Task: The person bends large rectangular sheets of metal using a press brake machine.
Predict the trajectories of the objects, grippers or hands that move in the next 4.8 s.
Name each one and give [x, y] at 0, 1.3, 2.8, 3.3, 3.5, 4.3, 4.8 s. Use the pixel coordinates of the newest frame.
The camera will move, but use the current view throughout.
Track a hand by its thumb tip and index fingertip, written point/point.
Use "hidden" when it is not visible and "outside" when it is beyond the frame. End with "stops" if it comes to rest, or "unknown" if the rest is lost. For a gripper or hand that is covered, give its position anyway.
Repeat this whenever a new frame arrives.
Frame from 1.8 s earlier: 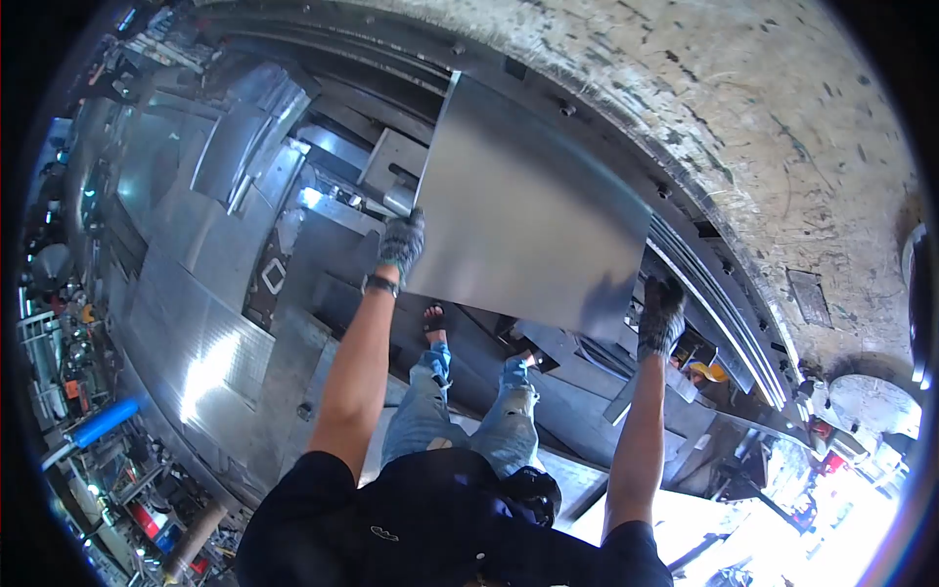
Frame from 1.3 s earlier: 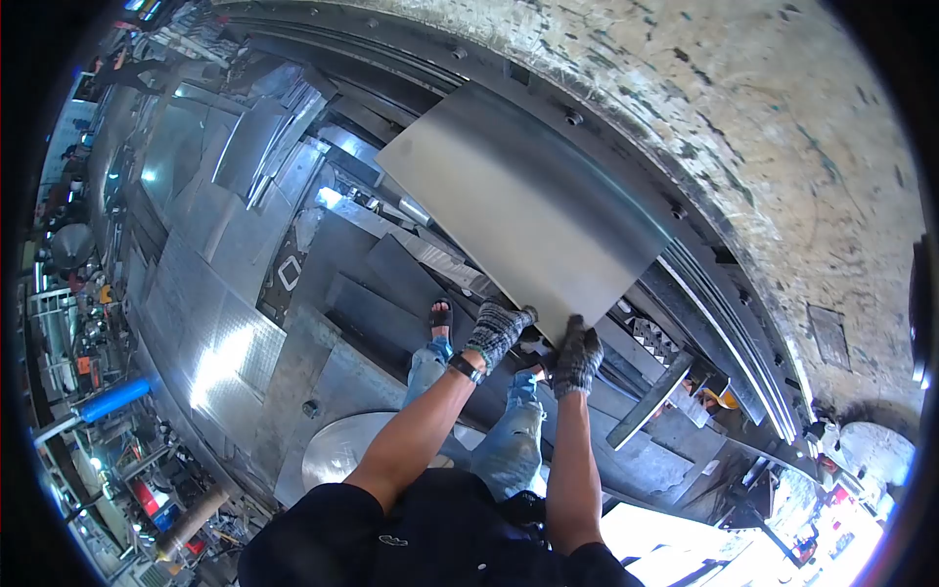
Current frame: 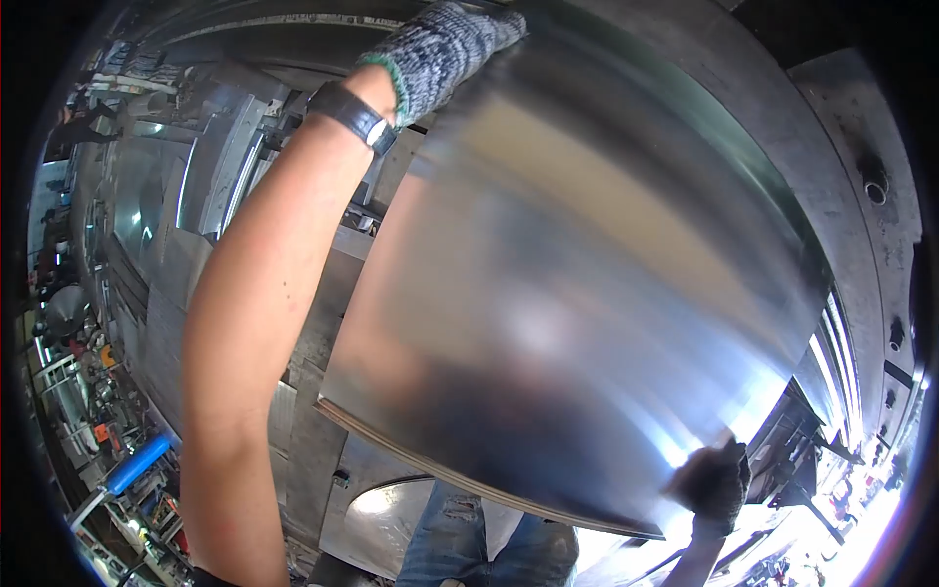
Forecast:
large steel sheet with folded edges: [565, 286] [642, 302] [650, 303] [666, 301] [661, 296] [642, 286] [643, 286]
left hand: [502, 36]/[513, 29] [463, 49]/[492, 32] [342, 36]/[382, 5] [375, 21]/outside [357, 17]/outside [342, 16]/outside [331, 14]/outside
right hand: [743, 440]/[721, 458] [734, 441]/[720, 449] [699, 445]/[702, 425] [729, 429]/[729, 415] [730, 430]/[731, 414] [727, 434]/[719, 421] [741, 412]/[748, 391]

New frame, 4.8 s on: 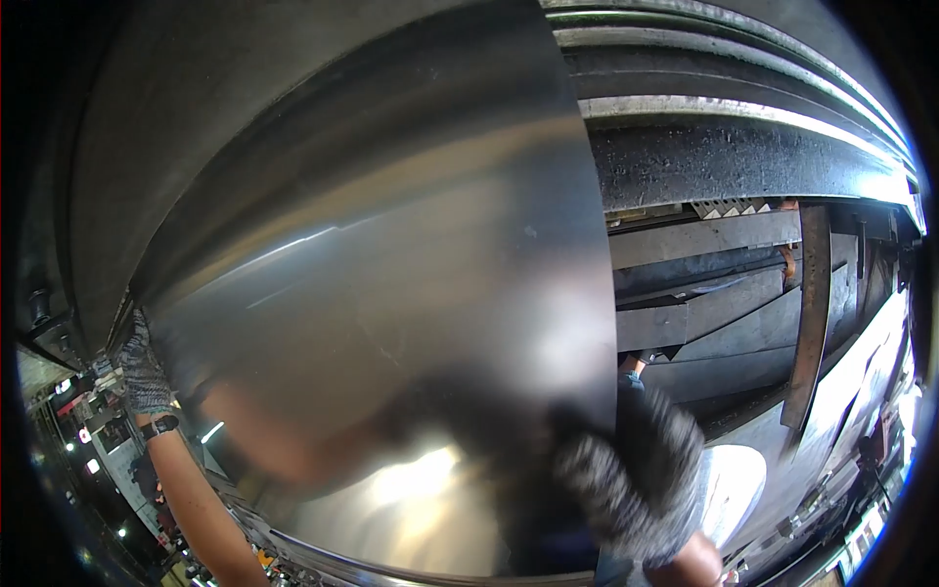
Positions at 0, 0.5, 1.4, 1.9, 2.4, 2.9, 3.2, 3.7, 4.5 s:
large steel sheet with folded edges: [408, 308] [397, 314] [368, 341] [294, 402] [310, 381] [334, 367] [332, 371] [323, 369] [293, 373]
left hand: [132, 337]/[130, 310] [132, 334]/[129, 307] [147, 342]/[143, 314] [145, 336]/[143, 316] [143, 338]/[147, 325] [144, 323]/[145, 309] [147, 321]/[146, 308] [151, 316]/[157, 318] [159, 305]/[164, 304]
right hand: [565, 443]/[565, 390] [539, 127]/[544, 180] [553, 163]/[501, 98] [623, 129]/[593, 61] [656, 76]/[633, 64] [690, 97]/[683, 65] [675, 109]/[679, 68] [619, 112]/[667, 67] [371, 142]/[488, 124]

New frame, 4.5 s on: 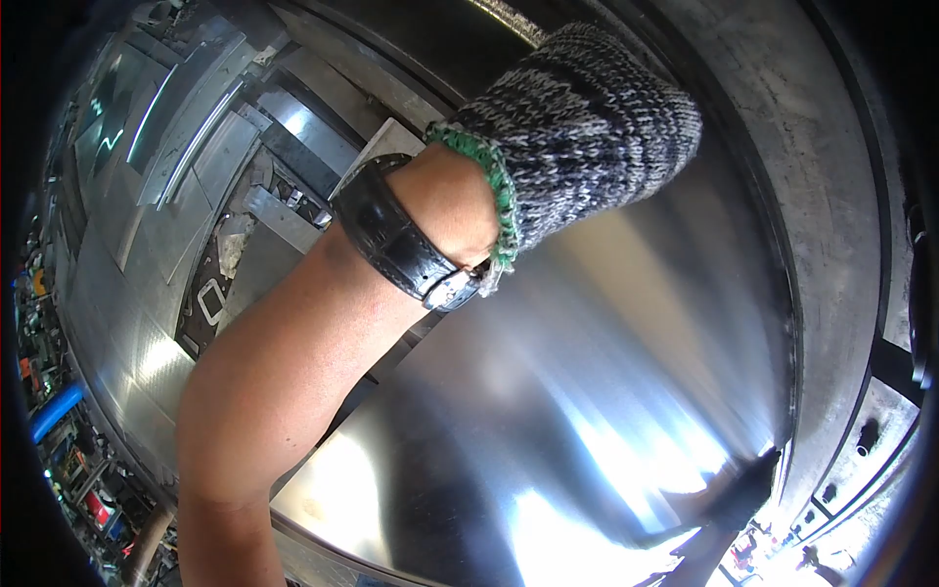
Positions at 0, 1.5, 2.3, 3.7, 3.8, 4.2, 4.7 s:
large steel sheet with folded edges: [572, 382] [694, 439] [643, 422] [644, 418] [641, 417] [641, 422] [650, 453]
left hand: [641, 140]/[629, 139] [548, 70]/[599, 44] [541, 13]/outside [529, 16]/outside [516, 14]/outside [509, 14]/outside [649, 106]/[658, 79]
right hand: [774, 450]/[764, 448] [761, 459]/[766, 444] [760, 466]/[763, 455] [774, 476]/[761, 473] [773, 478]/[761, 473] [768, 469]/[760, 466] [758, 458]/[769, 443]

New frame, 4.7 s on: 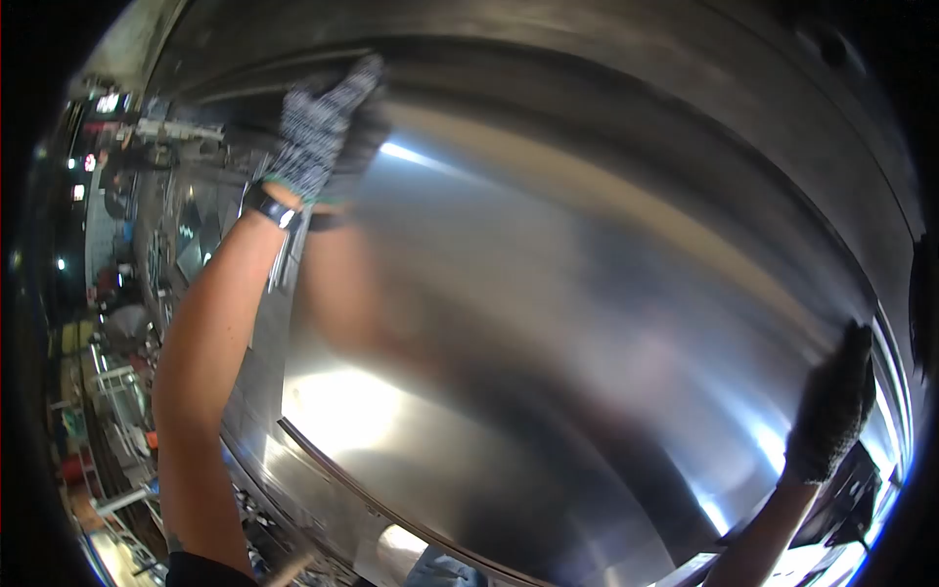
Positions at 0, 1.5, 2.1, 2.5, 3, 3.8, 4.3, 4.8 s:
left hand: [362, 83]/[374, 61] [69, 484]/[77, 397] unknown

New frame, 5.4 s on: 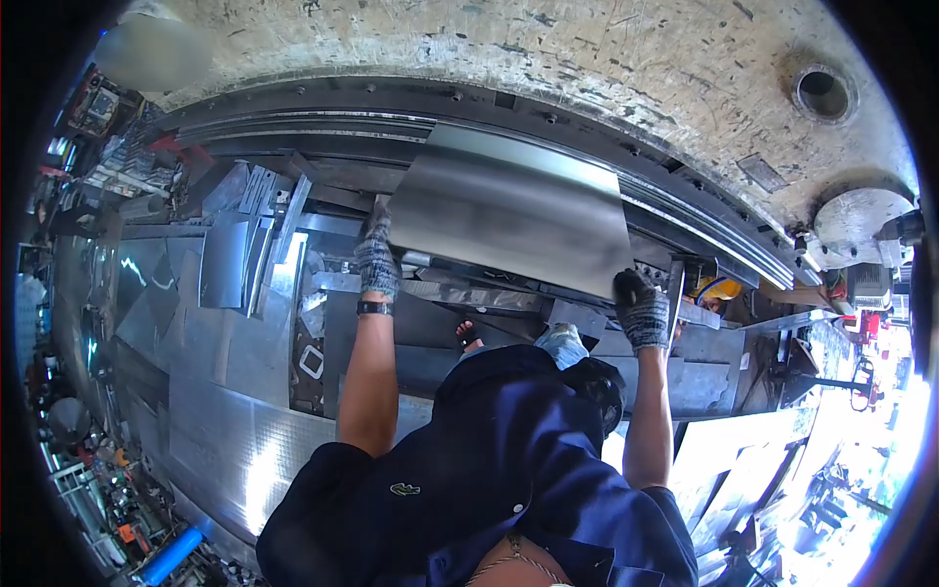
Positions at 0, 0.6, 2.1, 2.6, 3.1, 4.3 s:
large steel sheet with folded edges: [511, 210] [524, 214] [225, 415] [202, 408] [160, 319] [210, 258]
left hand: [389, 222]/[384, 205] [385, 213]/[394, 214] [268, 471]/[270, 469] [215, 463]/[221, 462] [176, 358]/[179, 355] [116, 366]/[120, 366]
right hand: [621, 292]/[624, 276] [638, 291]/[642, 276] [221, 384]/[220, 379] [200, 372]/[203, 375] [165, 290]/[167, 289] [115, 311]/[119, 311]

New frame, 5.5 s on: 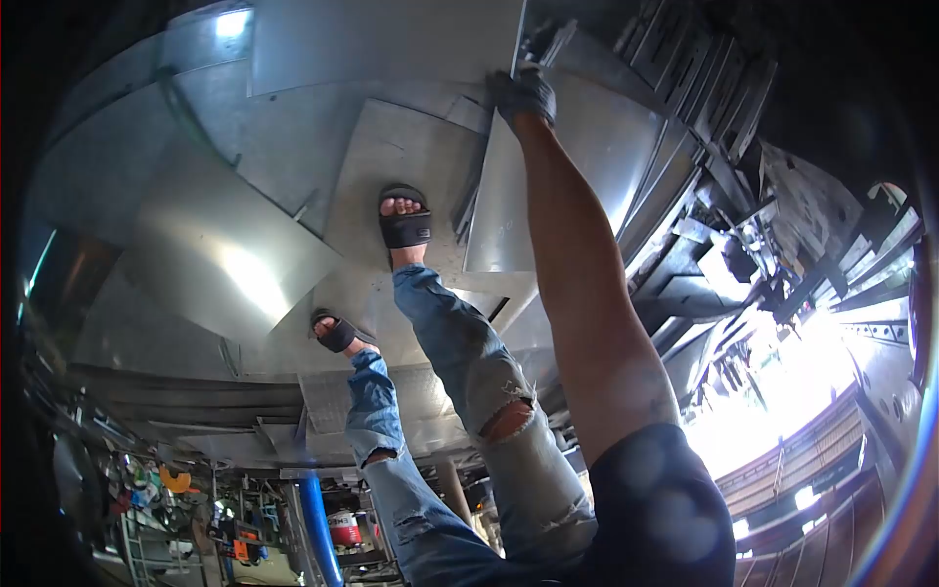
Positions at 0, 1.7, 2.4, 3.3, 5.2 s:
flat square steel sheet: [389, 37] [221, 227] [203, 298] hidden outside
flat square steel sheet: [220, 252] [220, 252] [206, 308] hidden outside
left hand: [373, 490]/[377, 490] [331, 457]/[336, 445] [306, 464]/[315, 454] outside outside
right hand: [497, 74]/[522, 78] [312, 225]/[327, 208] [248, 324]/[247, 320] unknown

